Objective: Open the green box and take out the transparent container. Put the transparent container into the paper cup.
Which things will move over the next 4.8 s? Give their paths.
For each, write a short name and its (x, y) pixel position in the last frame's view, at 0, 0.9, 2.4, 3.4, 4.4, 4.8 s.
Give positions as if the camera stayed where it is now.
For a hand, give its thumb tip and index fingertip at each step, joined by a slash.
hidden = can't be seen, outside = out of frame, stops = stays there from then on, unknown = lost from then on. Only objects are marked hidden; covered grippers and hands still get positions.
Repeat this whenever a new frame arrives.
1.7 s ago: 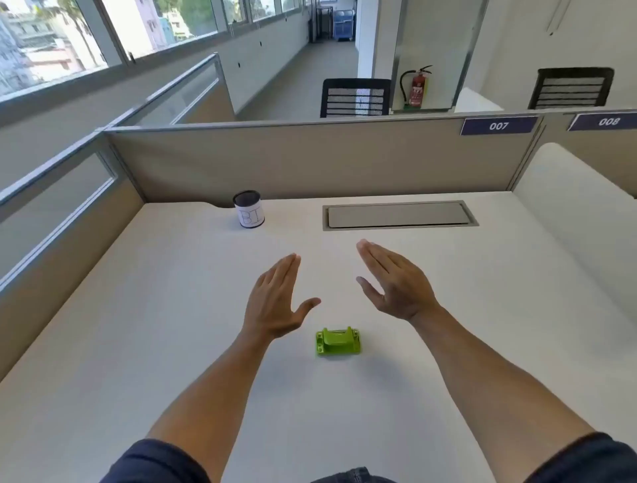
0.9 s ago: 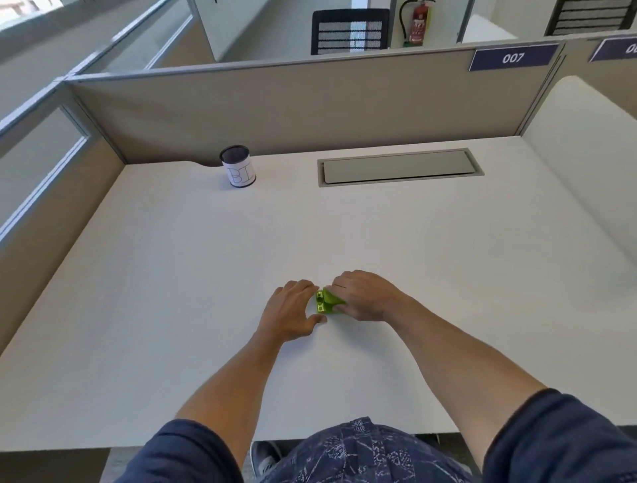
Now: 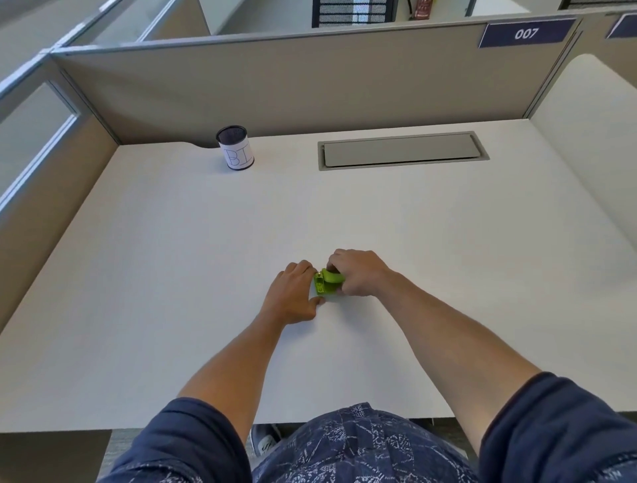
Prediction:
green plastic hole punch (green box): (331, 282) (391, 273) (401, 286) stops
transparent plastic container: hidden (335, 286) (328, 257) (298, 215) (265, 139) (240, 124)
left hand: (323, 300)/(314, 279) (323, 300)/(315, 277) (316, 276)/(311, 249) (287, 232)/(281, 207) (241, 151)/(220, 136) (249, 145)/(213, 131)
right hand: (340, 287)/(333, 272) (389, 274)/(402, 272) (353, 249)/(349, 252) (303, 210)/(313, 212) (270, 140)/(269, 143) (256, 128)/(254, 127)

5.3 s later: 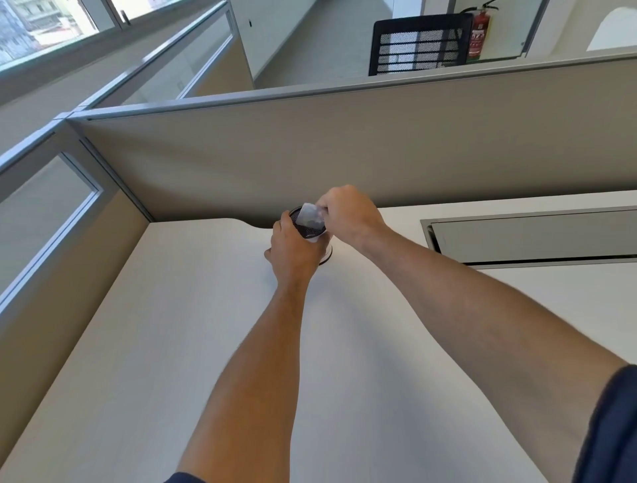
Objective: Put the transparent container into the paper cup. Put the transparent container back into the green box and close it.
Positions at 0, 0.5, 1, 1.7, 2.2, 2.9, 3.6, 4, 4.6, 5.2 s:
green plastic hole punch (green box): outside outside outside outside outside outside (610, 481) (600, 470) outside (475, 480)
transparent plastic container: (312, 216) (306, 225) (310, 231) (400, 269) (525, 449) outside outside outside outside hidden
left hand: (330, 231)/(300, 221) (318, 235)/(299, 221) (320, 234)/(300, 221) (392, 293)/(347, 232) (519, 476)/(493, 406) outside outside outside outside outside
right hand: (336, 216)/(330, 225) (316, 221)/(320, 224) (332, 226)/(323, 231) (426, 280)/(434, 253) (565, 471)/(552, 418) outside outside outside outside outside

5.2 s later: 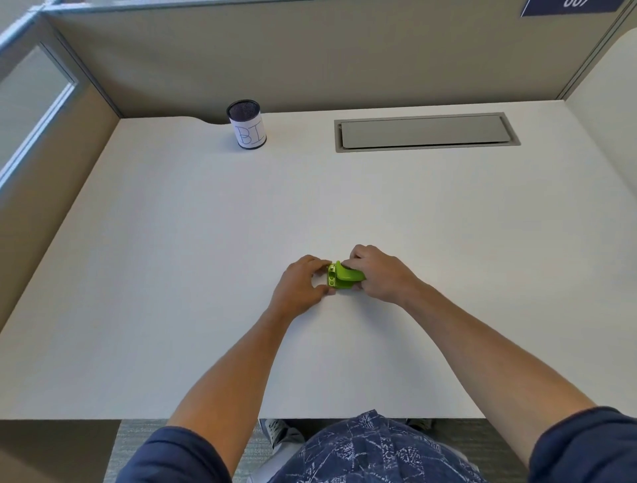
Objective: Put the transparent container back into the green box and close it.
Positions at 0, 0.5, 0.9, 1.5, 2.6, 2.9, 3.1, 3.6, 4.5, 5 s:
left hand: (334, 291)/(331, 263) (337, 289)/(330, 267) (336, 291)/(331, 269) (338, 289)/(337, 262) (335, 293)/(329, 268) (335, 292)/(331, 266) (334, 291)/(334, 267) (323, 294)/(329, 281) (321, 282)/(326, 275) (328, 282)/(333, 285)
right hand: (356, 283)/(345, 265) (352, 280)/(341, 262) (357, 288)/(352, 272) (353, 285)/(350, 270) (353, 288)/(347, 271) (347, 288)/(347, 274) (349, 293)/(344, 266) (366, 287)/(364, 278) (371, 279)/(365, 269) (378, 281)/(371, 276)

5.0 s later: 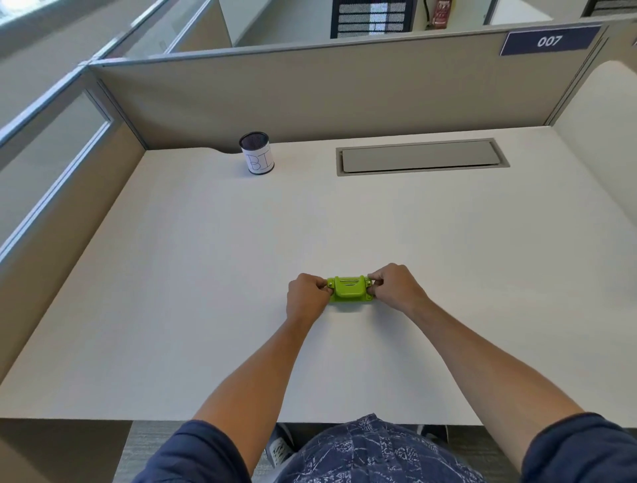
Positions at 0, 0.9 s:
left hand: (327, 293)/(332, 296) (310, 290)/(292, 259)
right hand: (375, 292)/(369, 288) (401, 286)/(416, 255)

